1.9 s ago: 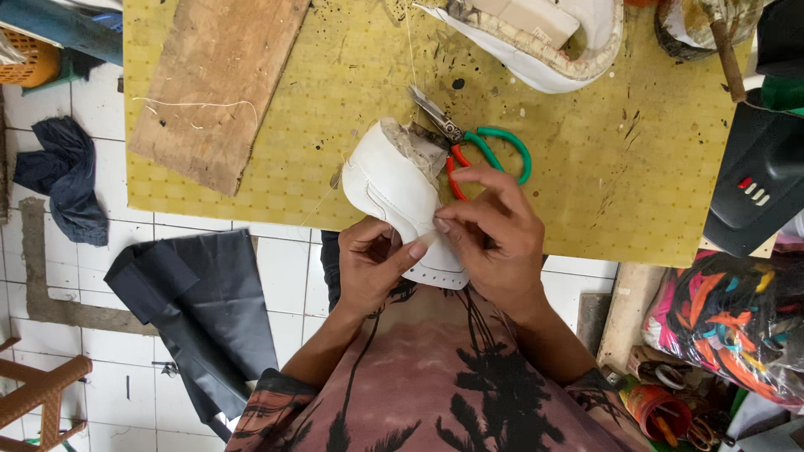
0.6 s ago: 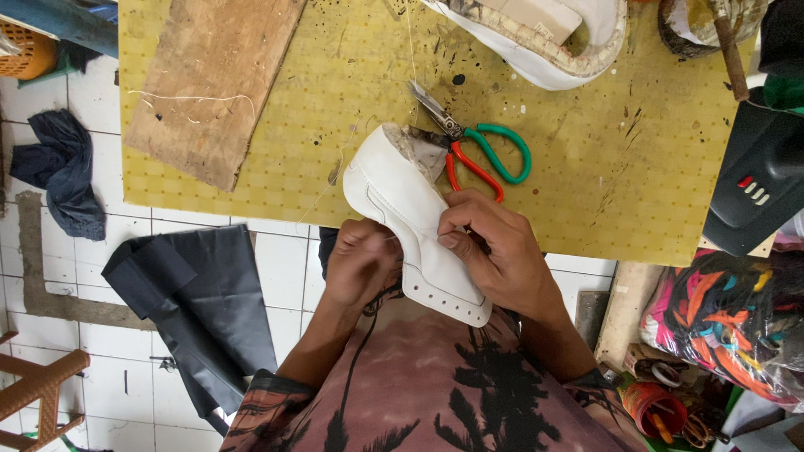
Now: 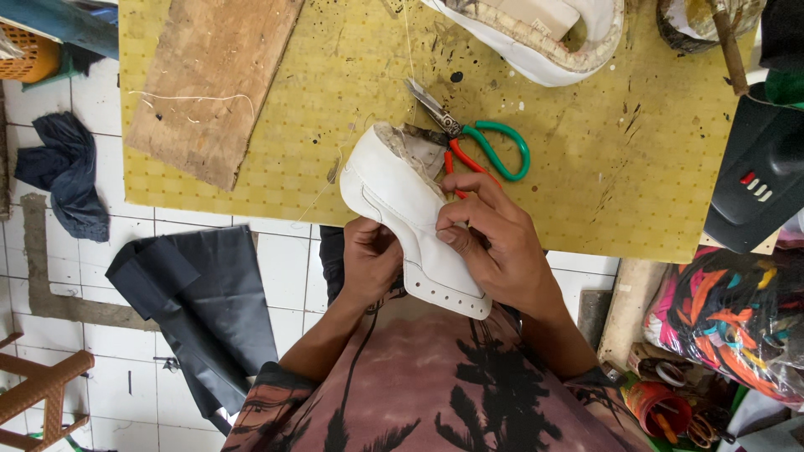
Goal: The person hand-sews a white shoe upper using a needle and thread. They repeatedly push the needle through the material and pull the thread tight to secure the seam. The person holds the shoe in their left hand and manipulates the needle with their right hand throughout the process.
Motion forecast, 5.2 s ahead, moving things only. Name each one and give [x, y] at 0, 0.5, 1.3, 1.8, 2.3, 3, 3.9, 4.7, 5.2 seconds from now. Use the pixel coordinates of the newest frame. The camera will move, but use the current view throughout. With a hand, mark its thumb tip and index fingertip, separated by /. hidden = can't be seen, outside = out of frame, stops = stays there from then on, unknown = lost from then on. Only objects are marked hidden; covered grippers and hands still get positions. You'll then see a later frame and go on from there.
white leather shoe upper: [410, 213] [409, 219] [401, 202] [390, 196] [388, 196] [388, 194] [412, 189] [417, 186] [409, 185]
sewing needle with white thread: [392, 241] [389, 241] [499, 183] [412, 231] [413, 229] [414, 227] [434, 227] hidden hidden
left hand: [409, 237]/[406, 209] [400, 238]/[394, 213] [399, 233]/[386, 221] [401, 230]/[392, 221] [408, 238]/[397, 219] [407, 237]/[396, 218] [426, 237]/[417, 241] [407, 216]/[409, 220] [391, 193]/[392, 196]
right hand: [443, 223]/[438, 226] [441, 226]/[434, 227] [510, 186]/[493, 158] [428, 240]/[409, 222] [428, 232]/[409, 221] [429, 230]/[407, 218] [444, 219]/[444, 232] [460, 208]/[454, 219] [445, 213]/[442, 223]

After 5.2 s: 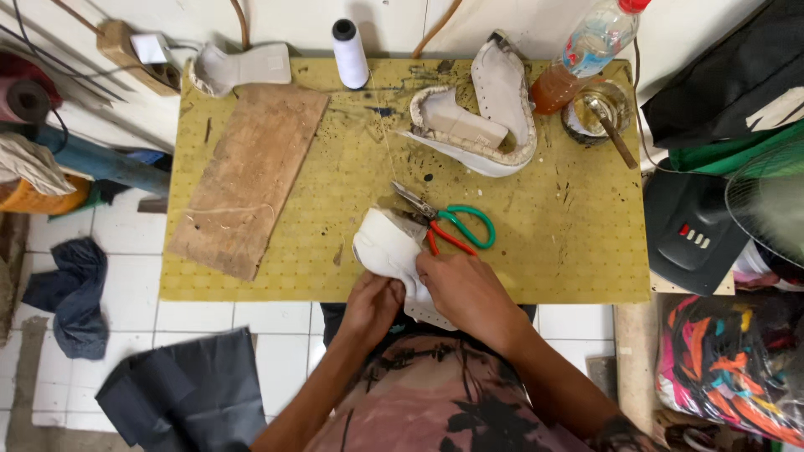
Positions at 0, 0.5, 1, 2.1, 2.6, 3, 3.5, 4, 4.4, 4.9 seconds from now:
white leather shoe upper: [402, 259] [401, 254] [403, 249] [393, 252] [394, 251] [390, 249] [393, 247] [390, 249] [388, 246] [380, 247]
left hand: [388, 269]/[389, 271] [409, 272]/[413, 240] [409, 266]/[417, 266] [436, 263]/[422, 282] [429, 278]/[417, 242] [426, 270]/[417, 242] [428, 257]/[414, 290] [422, 272]/[416, 244] [421, 268]/[414, 236] [417, 255]/[422, 266]
right hand: [433, 276]/[432, 285] [428, 268]/[429, 271] [435, 263]/[431, 268] [429, 270]/[431, 281] [435, 250]/[434, 258] [432, 256]/[430, 261] [436, 264]/[429, 262] [426, 258]/[419, 259] [421, 254]/[425, 259] [416, 256]/[412, 257]

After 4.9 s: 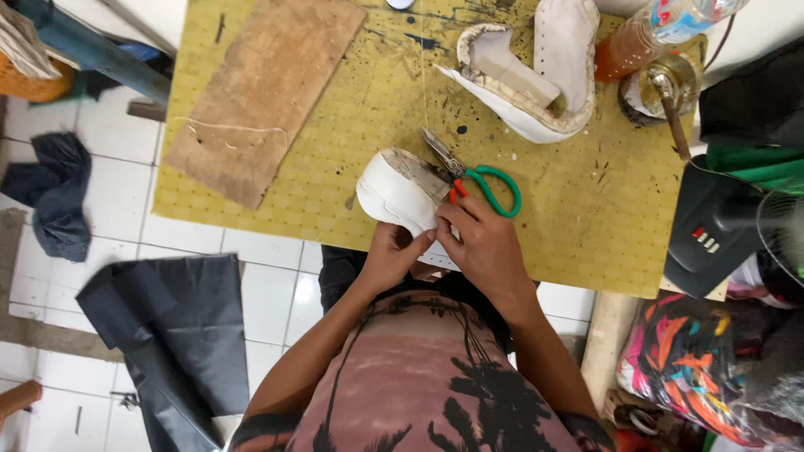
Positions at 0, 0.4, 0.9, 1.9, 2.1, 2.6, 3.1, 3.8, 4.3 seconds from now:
white leather shoe upper: [407, 201] [412, 199] [428, 217] [428, 219] [428, 217] [411, 210] [416, 215] [418, 229] [415, 228]
sewing needle with white thread: [437, 220] [448, 243] [558, 217] [459, 218] [459, 215] [444, 224] [441, 238] [399, 255] [398, 253]
left hand: [448, 217]/[450, 229] [446, 223]/[445, 214] [426, 229]/[425, 218] [394, 226]/[403, 197] [423, 233]/[416, 208] [420, 248]/[411, 228] [424, 250]/[416, 225] [408, 254]/[409, 235] [419, 252]/[417, 227]
right hand: [442, 217]/[438, 217] [449, 247]/[450, 244] [565, 228]/[553, 204] [460, 223]/[465, 214] [463, 218]/[460, 207] [450, 220]/[445, 223] [445, 239]/[452, 221] [449, 233]/[447, 241] [453, 236]/[447, 243]

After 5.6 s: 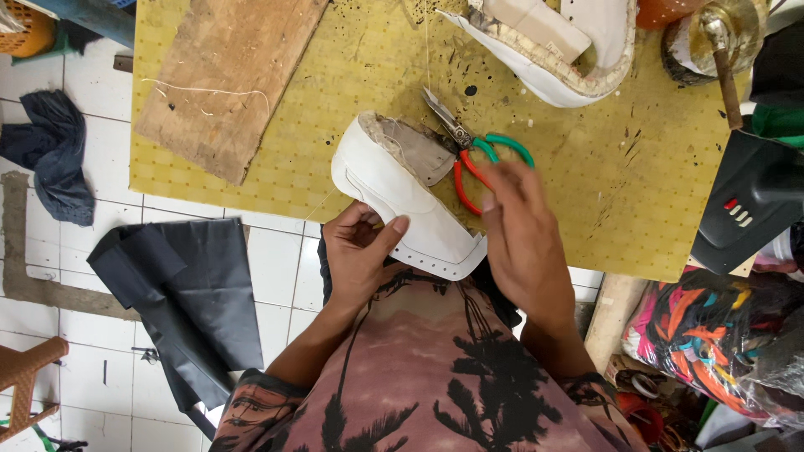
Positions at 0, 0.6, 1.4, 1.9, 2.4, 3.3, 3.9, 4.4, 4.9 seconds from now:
sewing needle with white thread: [484, 180] [435, 228] [424, 224] [424, 223] [425, 223] [431, 230] [373, 212] [399, 222] [386, 223]
left hand: [404, 220]/[394, 218] [415, 228]/[403, 229] [422, 227]/[408, 235] [421, 227]/[410, 230] [420, 228]/[411, 228] [426, 233]/[417, 240] [368, 209]/[380, 209] [413, 220]/[416, 223] [403, 219]/[408, 212]
right hand: [491, 196]/[471, 163] [450, 239]/[429, 209] [435, 222]/[422, 225] [436, 222]/[420, 224] [436, 221]/[420, 223] [439, 228]/[441, 240] [452, 216]/[452, 220] [444, 215]/[440, 222] [434, 213]/[426, 218]

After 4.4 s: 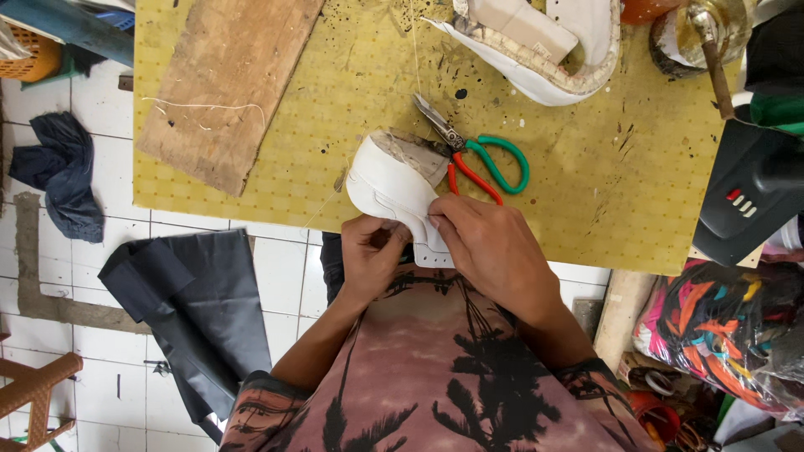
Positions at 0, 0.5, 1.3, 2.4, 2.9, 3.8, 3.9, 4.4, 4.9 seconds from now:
white leather shoe upper: [402, 195] [397, 200] [394, 203] [393, 205] [406, 216] [397, 200] [397, 201] [398, 217] [393, 220]
sewing needle with white thread: [397, 226] [385, 228] [421, 223] [444, 199] [430, 212] [420, 219] [422, 223] hidden hidden
left hand: [410, 224]/[414, 226] [401, 223]/[407, 216] [406, 236]/[395, 236] [405, 229]/[407, 223] [411, 251]/[398, 238] [410, 236]/[403, 228] [410, 237]/[403, 230] [398, 252]/[398, 244] [403, 257]/[388, 211]
right hand: [440, 218]/[436, 224] [429, 215]/[421, 221] [427, 221]/[422, 226] [442, 199]/[440, 201] [431, 221]/[425, 182] [425, 210]/[424, 210] [429, 217]/[425, 216] [426, 230]/[419, 239] [423, 238]/[412, 246]

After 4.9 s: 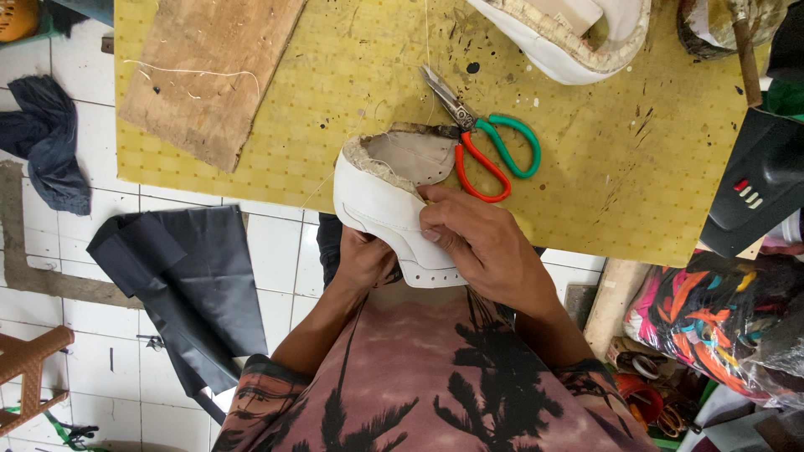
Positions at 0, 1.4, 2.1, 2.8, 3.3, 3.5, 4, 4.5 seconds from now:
white leather shoe upper: [396, 203] [379, 182] [380, 184] [388, 180] [392, 177] stops
sewing needle with white thread: hidden [397, 213] [400, 215] [412, 217] [415, 211] [398, 211] [365, 211] [377, 215]
left hand: [403, 241]/[389, 192] [392, 217]/[382, 204] [393, 219]/[383, 207] [413, 216]/[403, 213] [412, 222]/[401, 234] [397, 222]/[401, 209] [345, 198]/[355, 191] [399, 203]/[409, 195]
right hand: [430, 224]/[417, 232] [409, 218]/[389, 212] [411, 217]/[393, 215] [423, 219]/[416, 227] [430, 207]/[433, 221] stops

